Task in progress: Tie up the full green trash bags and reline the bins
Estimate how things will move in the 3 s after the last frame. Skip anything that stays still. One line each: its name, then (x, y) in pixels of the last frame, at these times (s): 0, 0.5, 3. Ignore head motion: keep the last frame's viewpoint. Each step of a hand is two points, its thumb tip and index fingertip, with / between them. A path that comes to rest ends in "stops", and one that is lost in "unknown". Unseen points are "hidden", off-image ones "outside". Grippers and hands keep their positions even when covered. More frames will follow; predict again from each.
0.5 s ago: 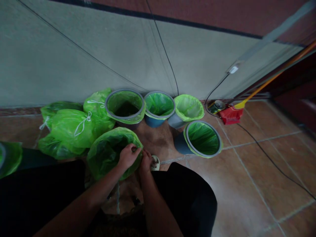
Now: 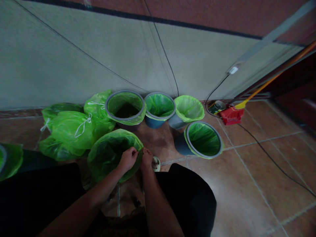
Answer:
green bin liner bag: (115, 155) (114, 155) (108, 152)
left hand: (137, 153)/(137, 156) (132, 144)/(133, 147) (126, 156)/(127, 157)

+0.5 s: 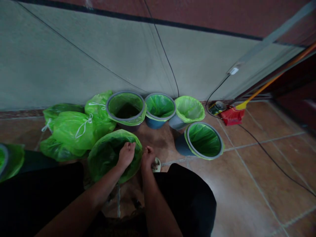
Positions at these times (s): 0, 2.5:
green bin liner bag: (115, 156) (108, 153)
left hand: (133, 144)/(133, 148) (126, 157)/(127, 158)
right hand: (146, 149)/(144, 147) (138, 153)/(136, 155)

